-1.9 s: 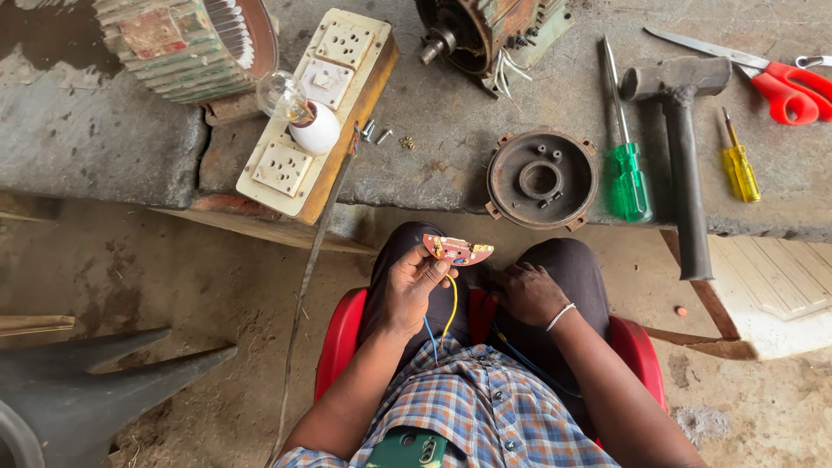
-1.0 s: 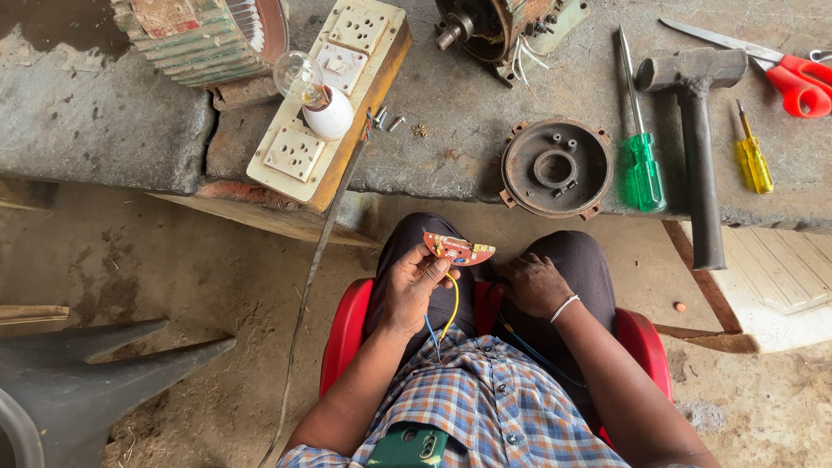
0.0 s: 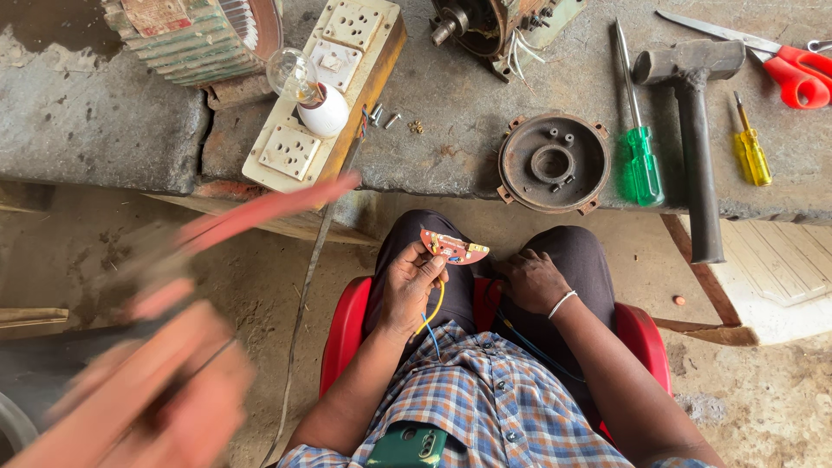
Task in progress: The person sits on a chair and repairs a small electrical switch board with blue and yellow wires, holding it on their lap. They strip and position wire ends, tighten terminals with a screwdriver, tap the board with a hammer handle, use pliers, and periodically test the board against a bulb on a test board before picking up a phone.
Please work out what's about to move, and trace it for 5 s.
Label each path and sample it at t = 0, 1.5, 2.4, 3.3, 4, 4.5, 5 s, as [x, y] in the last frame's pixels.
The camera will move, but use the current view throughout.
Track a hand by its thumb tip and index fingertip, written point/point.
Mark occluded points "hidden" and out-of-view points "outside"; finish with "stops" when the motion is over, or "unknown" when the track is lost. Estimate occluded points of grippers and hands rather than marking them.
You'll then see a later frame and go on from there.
small red switch board with blue and yellow wires: [452, 247] [414, 254] [445, 250] [450, 244] [445, 247] [451, 244] [440, 242]
red-handled pliers: [189, 260] [418, 84] [569, 294] [477, 319] [476, 319] [482, 316] [493, 267]
left hand: [439, 260]/[441, 254] [406, 262]/[407, 256] [437, 262]/[444, 245] [441, 255]/[439, 244] [434, 263]/[429, 256] [440, 263]/[438, 246] [434, 251]/[432, 245]
right hand: [493, 284]/[488, 261] [452, 130]/[464, 110] [544, 332]/[534, 329] [512, 351]/[482, 331] [516, 357]/[482, 337] [524, 348]/[495, 327] [512, 310]/[513, 244]

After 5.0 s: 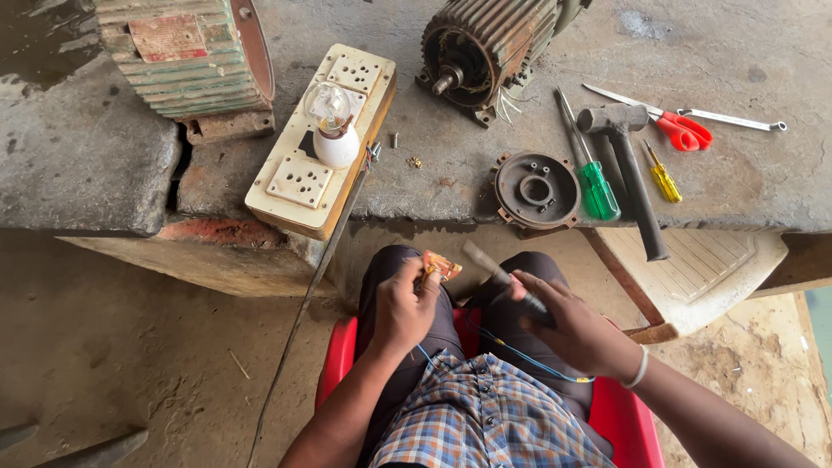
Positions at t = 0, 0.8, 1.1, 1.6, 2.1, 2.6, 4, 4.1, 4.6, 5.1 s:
small red switch board with blue and yellow wires: [439, 266] [447, 285] [461, 300] [461, 309] [466, 311] [469, 316] [475, 328] [477, 326] [474, 326] [468, 311]
red-handled pliers: [504, 277] [455, 159] stops
left hand: [435, 275]/[431, 270] [443, 289]/[447, 282] [452, 303]/[455, 294] [457, 309]/[454, 309] [454, 316]/[459, 307] [458, 320]/[464, 311] [453, 316]/[466, 314] stops
right hand: [518, 317]/[511, 259] [446, 283]/[439, 272] [453, 294]/[444, 287] [459, 312]/[447, 292] [461, 308]/[455, 297] [463, 308]/[449, 303] [464, 313]/[457, 305] [464, 315]/[457, 302] [466, 309]/[454, 299] [496, 314]/[477, 294]

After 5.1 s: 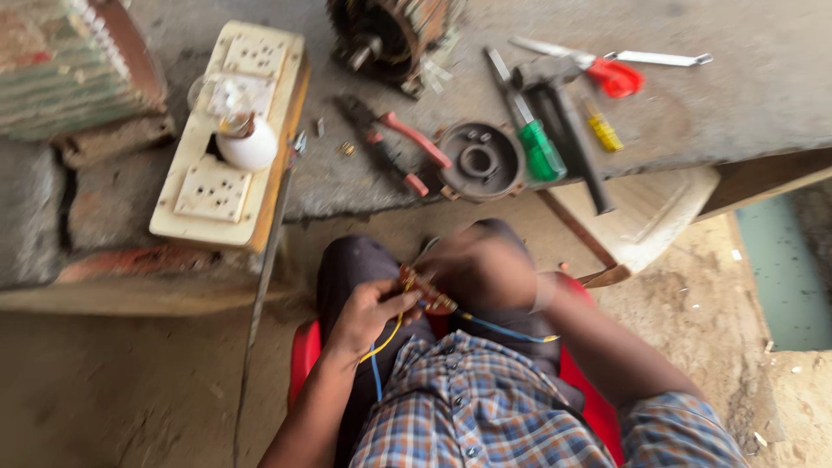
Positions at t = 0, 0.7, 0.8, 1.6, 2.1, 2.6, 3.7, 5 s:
small red switch board with blue and yellow wires: [428, 291] [408, 304] [404, 312] stops
small yellow screwdriver: [601, 126] [603, 190] [604, 197] [422, 321] [421, 321] [414, 318] [410, 305] [415, 299]
left hand: [412, 298]/[422, 298] [403, 306]/[410, 305] [398, 315]/[405, 314] [399, 314]/[406, 313] [398, 313]/[405, 311] [396, 309]/[402, 310] stops
right hand: [454, 293]/[432, 276] [650, 149]/[637, 162] [599, 220]/[590, 220] [424, 325]/[414, 313] [421, 325]/[412, 312] [412, 320]/[399, 298] [412, 307]/[398, 299] [415, 301]/[406, 290]

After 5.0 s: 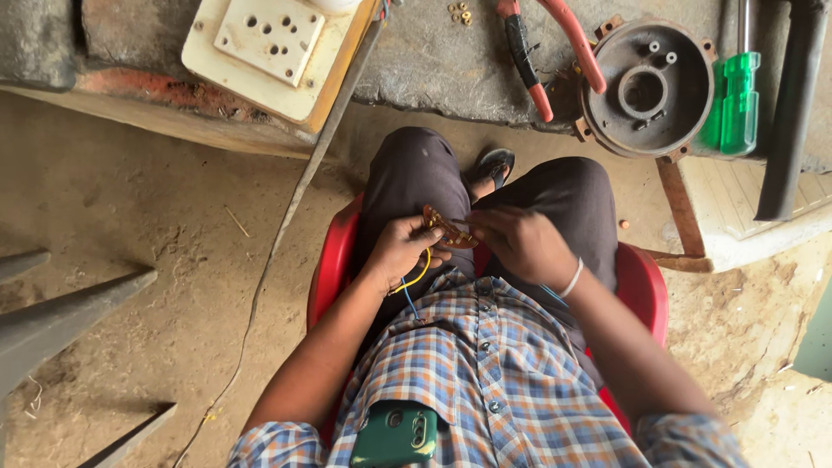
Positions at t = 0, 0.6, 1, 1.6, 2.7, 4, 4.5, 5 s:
small red switch board with blue and yellow wires: [449, 229] [450, 234] [453, 234] [459, 237] [460, 237] [461, 241] [463, 244] [465, 247]
small yellow screwdriver: [473, 226] [494, 222] [563, 278] [567, 327] [587, 307] [501, 239] [488, 246] [483, 245]
left hand: [446, 225]/[454, 223] [448, 230]/[452, 230] [446, 231]/[451, 232] [451, 236]/[456, 240] [451, 235]/[457, 238] [448, 235]/[460, 236] [453, 239]/[460, 239] [458, 244]/[461, 244]
right hand: [476, 233]/[469, 216] [493, 229]/[490, 211] [562, 294]/[567, 269] [566, 342]/[565, 311] [579, 313]/[587, 299] [506, 253]/[500, 231] [497, 255]/[488, 236] [485, 250]/[485, 237]

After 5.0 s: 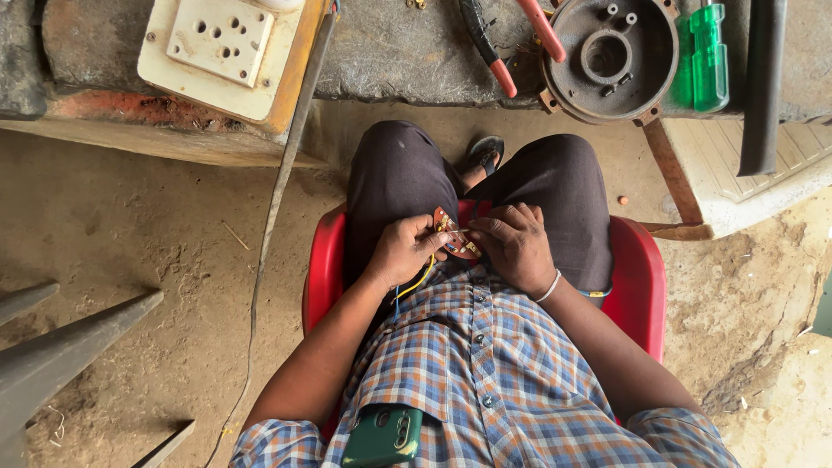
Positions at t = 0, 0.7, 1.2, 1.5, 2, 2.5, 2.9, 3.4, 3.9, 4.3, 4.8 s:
right hand: [475, 236]/[473, 223] [476, 235]/[470, 221] [474, 236]/[469, 223] [469, 237]/[468, 226] [469, 233]/[474, 221] [459, 242]/[451, 218] [453, 237]/[450, 219] [483, 245]/[474, 230] stops

